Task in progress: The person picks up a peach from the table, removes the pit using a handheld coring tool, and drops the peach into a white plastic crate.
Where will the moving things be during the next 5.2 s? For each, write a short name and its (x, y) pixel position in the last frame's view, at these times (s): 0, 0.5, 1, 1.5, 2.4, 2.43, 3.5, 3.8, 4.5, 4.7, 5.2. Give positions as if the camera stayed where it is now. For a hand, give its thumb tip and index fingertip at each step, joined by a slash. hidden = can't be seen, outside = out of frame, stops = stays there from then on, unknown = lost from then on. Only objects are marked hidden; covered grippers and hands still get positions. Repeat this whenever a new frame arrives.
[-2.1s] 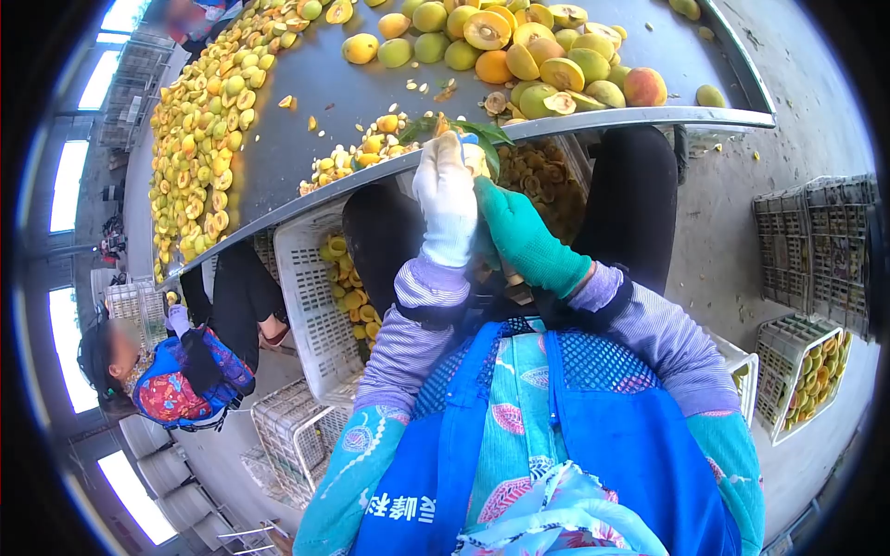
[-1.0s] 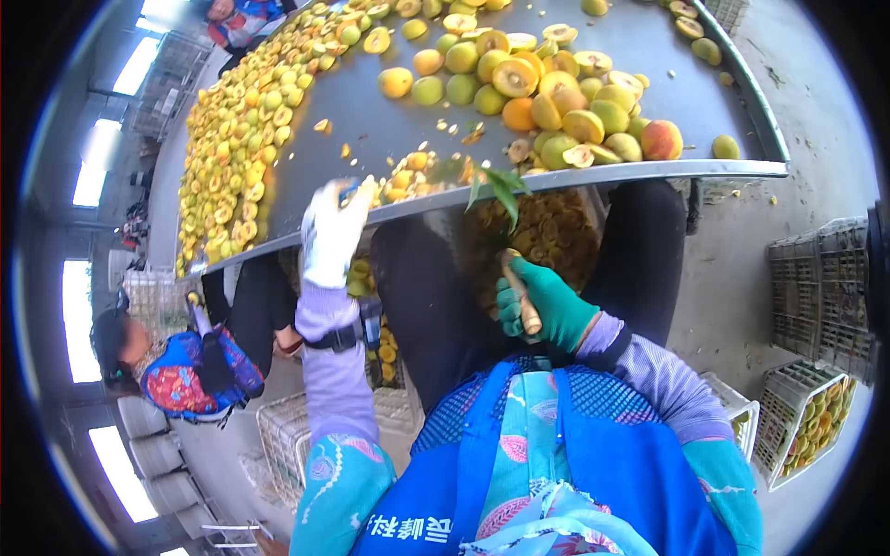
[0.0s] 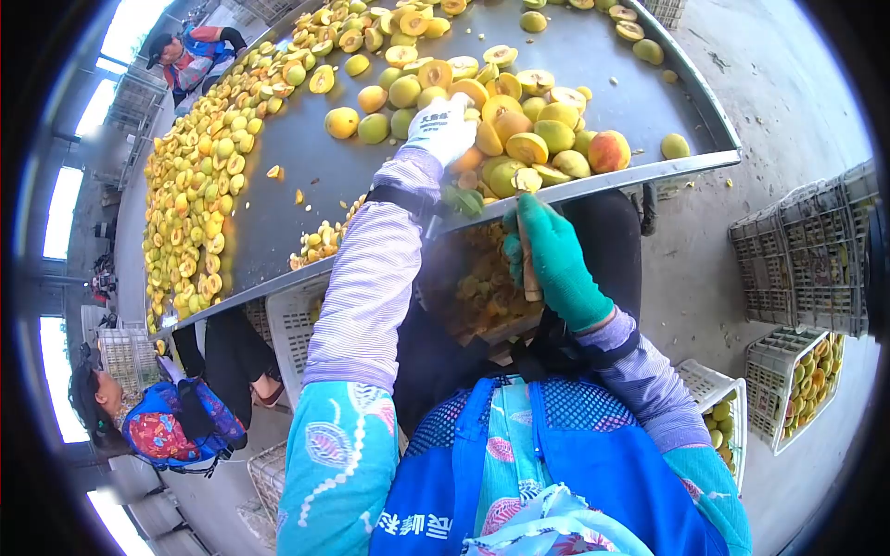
wooden-handled coring tool: (527, 254) (490, 272) (454, 271) (449, 269) (474, 341) (473, 340) (409, 374) (458, 333) (440, 250) (435, 257) (435, 273)
yellow-green peach half: (464, 111) (409, 221) (429, 275) (427, 284) (456, 269) (458, 271) (372, 347) (322, 339) hidden hidden hidden
orange peach half: (466, 157) (466, 157) (466, 157) (466, 157) (466, 157) (466, 157) (466, 157) (466, 157) (408, 232) (424, 254) (424, 261)
left hand: (476, 123)/(464, 107) (410, 233)/(404, 192) (412, 243)/(423, 226) (417, 241)/(424, 235) (450, 222)/(454, 227) (451, 223)/(455, 228) (338, 289)/(369, 287) (303, 298)/(308, 299) (388, 215)/(405, 197) (382, 224)/(428, 211) (392, 235)/(429, 223)
right hand: (527, 199)/(509, 226) (486, 232)/(479, 257) (453, 285)/(454, 285) (457, 283)/(449, 281) (463, 271)/(452, 316) (463, 271)/(453, 315) (386, 331)/(395, 373) (443, 293)/(443, 328) (442, 259)/(442, 264) (438, 273)/(437, 272) (438, 279)/(438, 316)

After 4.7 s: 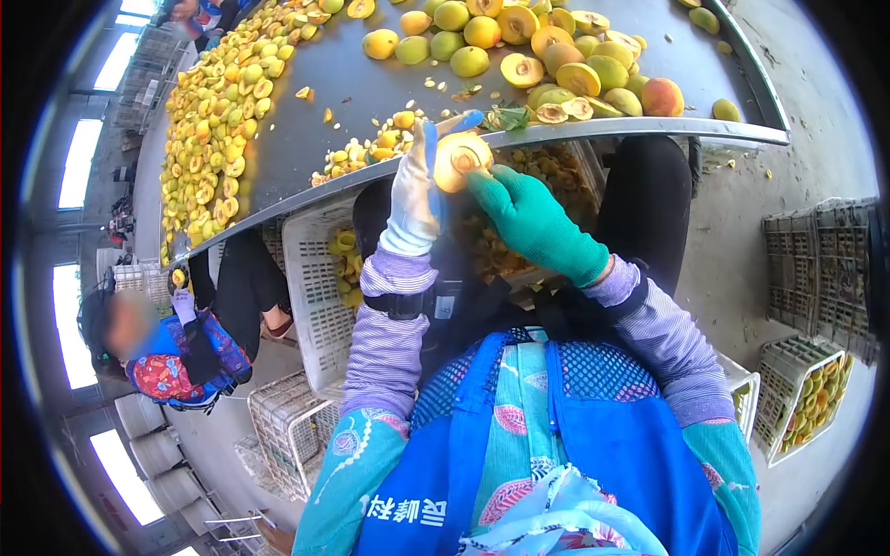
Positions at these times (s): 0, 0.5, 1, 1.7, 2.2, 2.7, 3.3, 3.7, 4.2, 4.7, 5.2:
wooden-handled coring tool: (474, 167) (473, 182) (473, 249) (526, 254) (553, 190) (471, 182) (473, 255) (457, 273) (532, 197) (475, 166) (482, 196)
orange peach half: (462, 161) (463, 167) (449, 183) (325, 243) hidden hidden hidden hidden hidden hidden hidden
yellow-orange peach half: (521, 69) (521, 69) (521, 69) (521, 69) (466, 81) (467, 165) (472, 177) (369, 211) hidden hidden hidden
greenish-yellow peach half: (470, 61) (470, 61) (470, 61) (470, 61) (470, 61) (470, 61) (470, 61) (470, 61) (449, 40) (466, 155) (487, 163)
left hand: (420, 121)/(471, 118) (431, 130)/(471, 130) (414, 141)/(459, 159) (328, 152)/(315, 154) (483, 79)/(473, 61) (428, 125)/(464, 129) (463, 129)/(484, 147) (341, 179)/(377, 176) (491, 59)/(464, 41) (455, 142)/(455, 119) (472, 129)/(489, 148)
right hand: (477, 182)/(474, 185) (475, 188)/(470, 232) (464, 201)/(463, 248) (515, 207)/(514, 242) (549, 139)/(531, 177) (470, 196)/(471, 208) (464, 191)/(454, 242) (441, 224)/(449, 278) (532, 139)/(514, 180) (478, 203)/(473, 190) (483, 194)/(476, 220)

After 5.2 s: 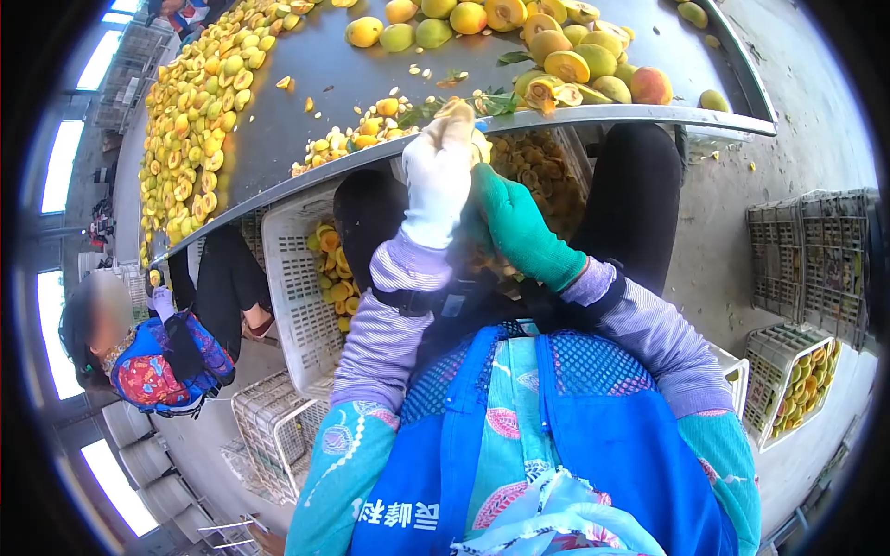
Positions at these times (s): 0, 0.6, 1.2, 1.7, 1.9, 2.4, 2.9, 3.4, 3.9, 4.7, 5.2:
wooden-handled coring tool: (471, 180) (484, 226) (495, 232) (566, 137) (597, 68) (487, 101) (497, 100) (506, 98) (672, 45) (464, 155) (457, 148)
greenish-yellow peach half: (476, 147) (490, 138) (492, 169) hidden hidden hidden hidden hidden hidden hidden hidden
yellow-green peach half: hidden hidden hidden hidden hidden (540, 76) (540, 76) (540, 76) (540, 76) (431, 133) (449, 138)
pile of peach pits and scraps: (355, 135) (355, 135) (355, 135) (355, 135) (379, 114) (451, 103) (458, 94) (478, 102) hidden hidden hidden
left hand: (462, 112)/(478, 132) (483, 104)/(495, 114) (510, 137)/(510, 166) (302, 142)/(288, 147) (369, 121)/(360, 102) (458, 82)/(457, 82) (376, 122)/(362, 112) (483, 92)/(469, 90) (518, 66)/(495, 42) (397, 108)/(429, 97) (406, 106)/(437, 104)
right hand: (473, 178)/(465, 205) (487, 156)/(462, 205) (487, 173)/(479, 225) (549, 142)/(562, 149) (586, 62)/(607, 76) (456, 59)/(465, 91) (559, 66)/(553, 56) (479, 54)/(480, 81) (672, 44)/(672, 59) (457, 165)/(473, 163) (457, 157)/(462, 166)

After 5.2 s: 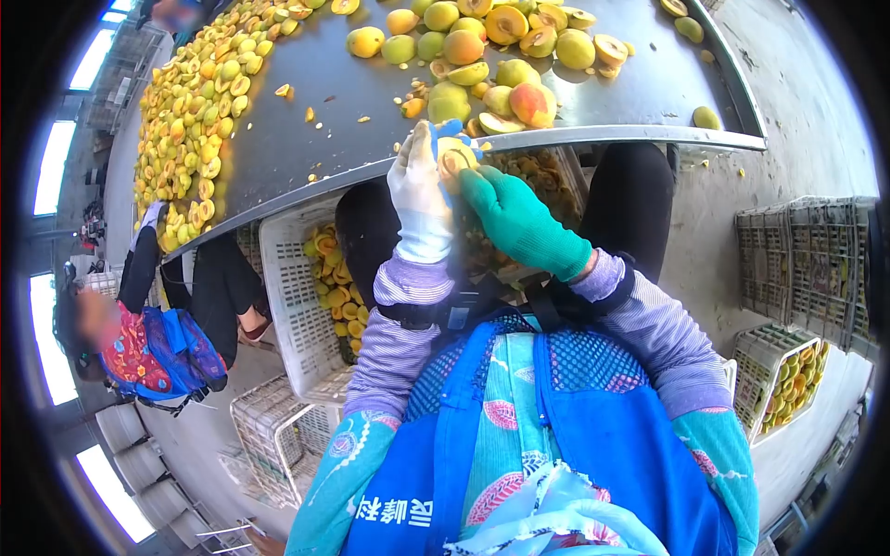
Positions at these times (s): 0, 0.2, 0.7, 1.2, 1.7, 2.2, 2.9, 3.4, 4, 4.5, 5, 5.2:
wooden-handled coring tool: (463, 170) (466, 174) (494, 229) (457, 262) (458, 272) (499, 241) (478, 177) (469, 190) (469, 222) (500, 266) (485, 256) (469, 256)
yellow-green peach half: (456, 160) (461, 162) (475, 157) (427, 200) (427, 213) hidden hidden hidden hidden hidden hidden hidden
green peach half: (448, 104) (448, 104) (448, 104) (448, 104) (448, 104) (448, 104) (443, 174) (439, 185) (452, 216) (476, 198) (473, 179) (441, 187)
left hand: (415, 128)/(443, 125) (432, 128)/(451, 130) (479, 129)/(494, 151) (415, 155)/(442, 176) (409, 172)/(441, 190) (446, 111)/(409, 98) (421, 149)/(439, 136) (403, 161)/(437, 132) (462, 175)/(476, 172) (457, 158)/(484, 171) (465, 135)/(488, 157) (423, 142)/(461, 169)
right hand: (464, 180)/(467, 186) (462, 189)/(460, 197) (488, 171)/(480, 212) (443, 214)/(443, 262) (440, 229)/(442, 274) (495, 198)/(484, 227) (477, 188)/(480, 198) (474, 212)/(476, 215) (474, 240)/(472, 237) (485, 219)/(484, 262) (479, 201)/(460, 246) (451, 202)/(451, 245)

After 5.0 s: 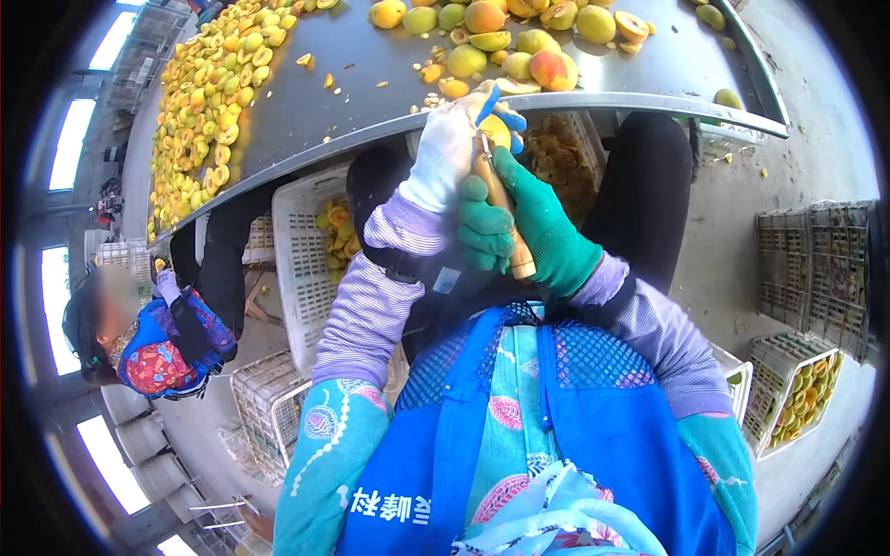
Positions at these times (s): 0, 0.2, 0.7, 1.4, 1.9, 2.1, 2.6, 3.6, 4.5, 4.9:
wooden-handled coring tool: (502, 208) (485, 205) (516, 205) (495, 114) (493, 127) (502, 152) (525, 223) (576, 174) (502, 149) (510, 207)
green peach half: (492, 133) (459, 138) hidden hidden hidden hidden hidden hidden hidden hidden
yellow-green peach half: (466, 61) (466, 61) (466, 61) (466, 104) (482, 119) (493, 136) (512, 148) hidden hidden hidden
pale yellow-green peach half: (516, 85) (516, 85) (516, 85) (516, 85) (516, 85) (516, 85) (516, 85) (527, 83) (500, 131) (520, 124)
left hand: (485, 86)/(509, 112) (441, 90)/(480, 121) (447, 58)/(422, 63) (422, 67)/(470, 72) (465, 96)/(472, 83) (468, 101)/(490, 104) (535, 115)/(525, 148) (539, 90)/(523, 72) (479, 88)/(497, 92) (534, 96)/(524, 108)
right hand: (498, 151)/(476, 194) (468, 150)/(465, 191) (514, 155)/(499, 185) (492, 125)/(490, 140) (487, 131)/(476, 149) (507, 140)/(501, 182) (523, 152)/(507, 210) (581, 122)/(559, 152) (500, 164)/(497, 174) (521, 136)/(490, 181)

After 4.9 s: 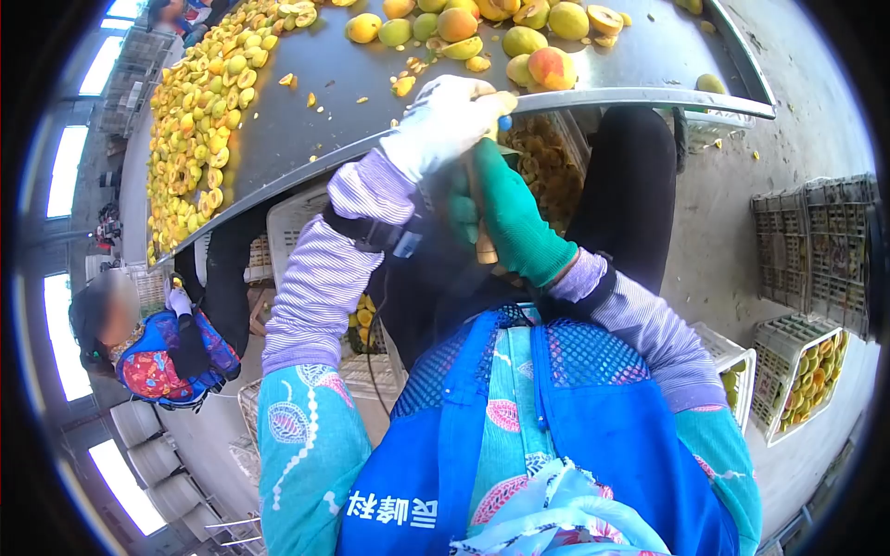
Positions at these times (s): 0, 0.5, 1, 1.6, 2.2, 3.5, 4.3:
wooden-handled coring tool: (480, 211) (477, 183) (526, 201) (489, 124) (485, 142) (495, 223) (433, 239)
pale yellow-green peach half: (489, 128) (456, 118) hidden hidden hidden hidden hidden
red-blushed peach half: (552, 69) (552, 69) (552, 69) (469, 104) (492, 119) (500, 111) (375, 178)
left hand: (500, 99)/(492, 112) (425, 89)/(460, 98) (498, 67)/(487, 43) (451, 97)/(458, 76) (473, 87)/(481, 94) (465, 80)/(466, 83) (344, 143)/(397, 133)
right hand: (485, 141)/(458, 188) (468, 133)/(459, 176) (530, 155)/(512, 180) (491, 136)/(490, 150) (478, 180)/(473, 167) (480, 143)/(466, 161) (419, 187)/(420, 234)

